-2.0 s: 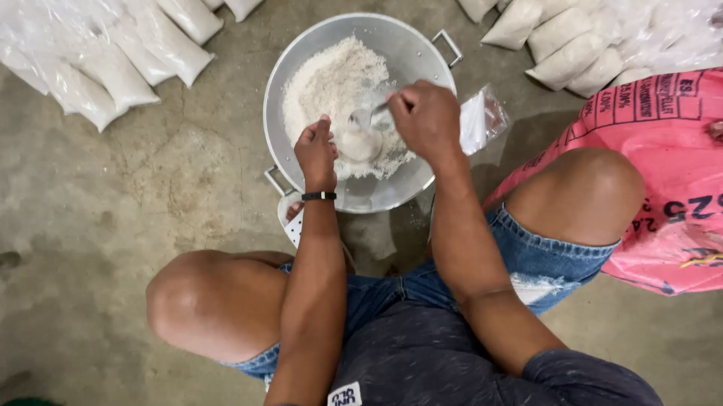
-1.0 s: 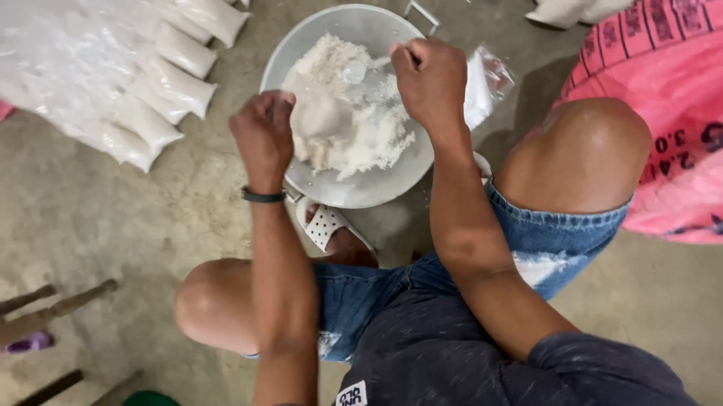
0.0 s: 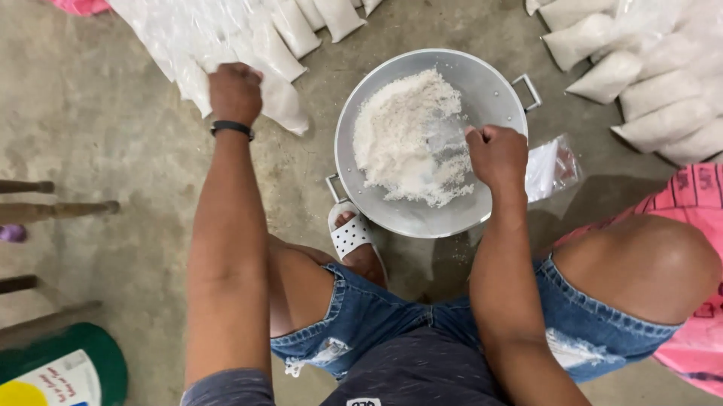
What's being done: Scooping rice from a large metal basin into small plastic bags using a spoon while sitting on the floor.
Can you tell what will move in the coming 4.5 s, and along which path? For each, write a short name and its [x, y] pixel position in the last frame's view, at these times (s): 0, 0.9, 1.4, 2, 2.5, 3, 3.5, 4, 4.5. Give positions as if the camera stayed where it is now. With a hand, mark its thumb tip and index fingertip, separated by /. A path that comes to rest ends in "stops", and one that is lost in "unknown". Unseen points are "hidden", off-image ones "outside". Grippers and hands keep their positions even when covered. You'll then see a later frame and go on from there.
small plastic bag filled with rice: [282, 104] [310, 123] [314, 134] [317, 132] [309, 144] [310, 148] [317, 148] stops
metal spoon: [454, 138] [437, 145] [431, 152] [423, 164] [423, 161] [423, 161] [427, 196] [434, 197] [434, 197]
left hand: [256, 75]/[251, 76] [303, 112]/[293, 119] [298, 116]/[296, 116] [297, 124]/[297, 126] [299, 141]/[297, 135] [314, 138]/[298, 129] [310, 116]/[286, 122] [289, 100]/[287, 89] [349, 56]/[338, 37]
right hand: [472, 133]/[482, 154] [463, 138]/[468, 150] [456, 146]/[461, 153] [441, 172]/[440, 176] [441, 169]/[439, 176] [439, 170]/[443, 178] [436, 196]/[441, 198] [461, 156]/[465, 165] [573, 176]/[578, 177]

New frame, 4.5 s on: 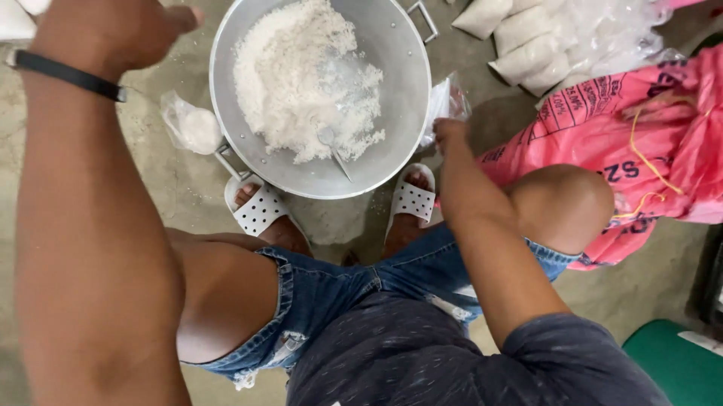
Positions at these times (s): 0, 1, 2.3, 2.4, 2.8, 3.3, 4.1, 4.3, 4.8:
empty clear plastic bag: [448, 104] [449, 101] [331, 32] [330, 17] outside outside outside [300, 22] [315, 27]
left hand: [184, 23]/outside [242, 29]/[220, 14] outside/[256, 3] outside/[243, 0] [233, 18]/outside outside outside/[208, 21] outside/[275, 37] outside/[298, 1]
right hand: [432, 125]/[436, 126] [484, 71]/[472, 76] outside outside outside outside outside [301, 70]/[318, 18] [337, 30]/[336, 17]

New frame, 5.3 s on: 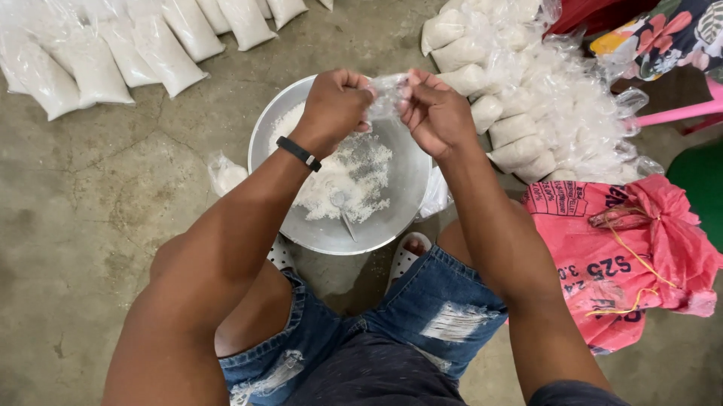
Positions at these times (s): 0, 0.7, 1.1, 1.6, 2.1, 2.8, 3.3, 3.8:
empty clear plastic bag: [385, 99] [375, 89] [371, 103] [378, 81] [382, 111] [385, 101] [366, 115] [369, 127]
left hand: [371, 92]/[369, 95] [356, 93]/[356, 78] [363, 90]/[366, 76] [361, 89]/[369, 68] [364, 112]/[365, 102] [336, 103]/[342, 112] [348, 109]/[350, 92] [352, 113]/[362, 118]
right hand: [415, 80]/[412, 72] [387, 105]/[386, 75] [392, 107]/[383, 99] [390, 103]/[384, 96] [379, 110]/[381, 112] [396, 129]/[395, 105] [377, 133]/[371, 117] [378, 121]/[392, 142]

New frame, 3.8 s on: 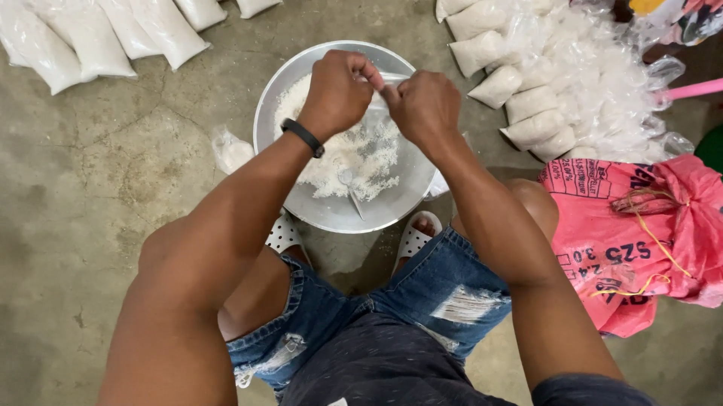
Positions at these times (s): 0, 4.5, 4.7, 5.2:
metal spoon: [352, 196] [313, 161] [339, 160] [335, 175]
empty clear plastic bag: [382, 99] [297, 90] [298, 86] [300, 77]
left hand: [364, 83]/[374, 89] [128, 129]/[133, 136] unknown
right hand: [392, 92]/[406, 116] [323, 159]/[322, 169] [353, 174]/[359, 182] [356, 190]/[359, 194]

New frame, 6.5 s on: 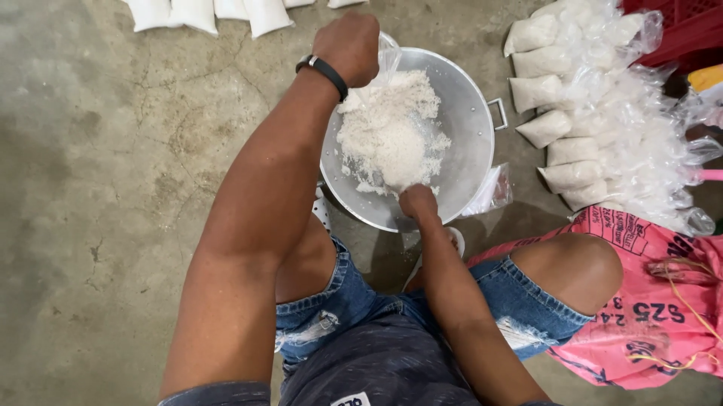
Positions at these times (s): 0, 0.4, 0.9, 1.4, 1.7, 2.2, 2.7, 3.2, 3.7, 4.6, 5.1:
metal spoon: [387, 188] [385, 183] [384, 181] [382, 183] [382, 182] [388, 184] [385, 167] [390, 168] [391, 168] [388, 166] [393, 158]
empty clear plastic bag: [384, 62] [384, 59] [383, 62] [385, 63] [385, 62] [383, 60] [380, 59] [382, 57] [383, 54] [384, 56] [397, 49]
left hand: [356, 52]/[357, 54] [354, 53]/[357, 55] [352, 56]/[358, 57] [356, 56]/[359, 59] [356, 57]/[360, 58] [353, 54]/[356, 58] [351, 53]/[354, 56] [352, 52]/[355, 52] [353, 48]/[356, 51] [357, 48]/[359, 53] [379, 31]/[382, 33]
right hand: [405, 195]/[409, 201] [398, 193]/[402, 199] [396, 189]/[400, 197] [393, 186]/[398, 197] [393, 185]/[402, 197] [402, 183]/[405, 190] [397, 163]/[393, 164] [402, 165]/[404, 171] [404, 164]/[401, 174] [399, 163]/[401, 171] [405, 152]/[406, 160]

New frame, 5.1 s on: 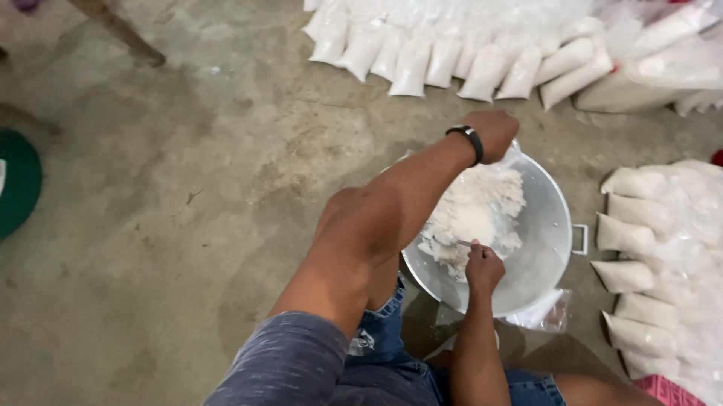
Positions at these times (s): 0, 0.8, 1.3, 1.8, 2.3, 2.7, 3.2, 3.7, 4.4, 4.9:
metal spoon: [462, 244] [486, 233] [487, 248] [468, 239] [491, 242] [486, 248] [487, 240] [480, 253] [483, 253] [485, 255]
empty clear plastic bag: [508, 157] [514, 168] [492, 169] [485, 161] stops
left hand: [500, 139]/[500, 141] [507, 146]/[508, 149] [479, 152]/[477, 155] [468, 142]/[468, 147] [468, 142]/[466, 147] [466, 145]/[464, 149] stops
right hand: [476, 243]/[472, 250] [512, 244]/[500, 250] [513, 271]/[499, 267] [492, 254]/[479, 259] [507, 261]/[497, 259] [505, 268]/[493, 263] [503, 265]/[492, 263] [497, 272]/[487, 270] [496, 274]/[489, 268] [506, 272]/[495, 267]

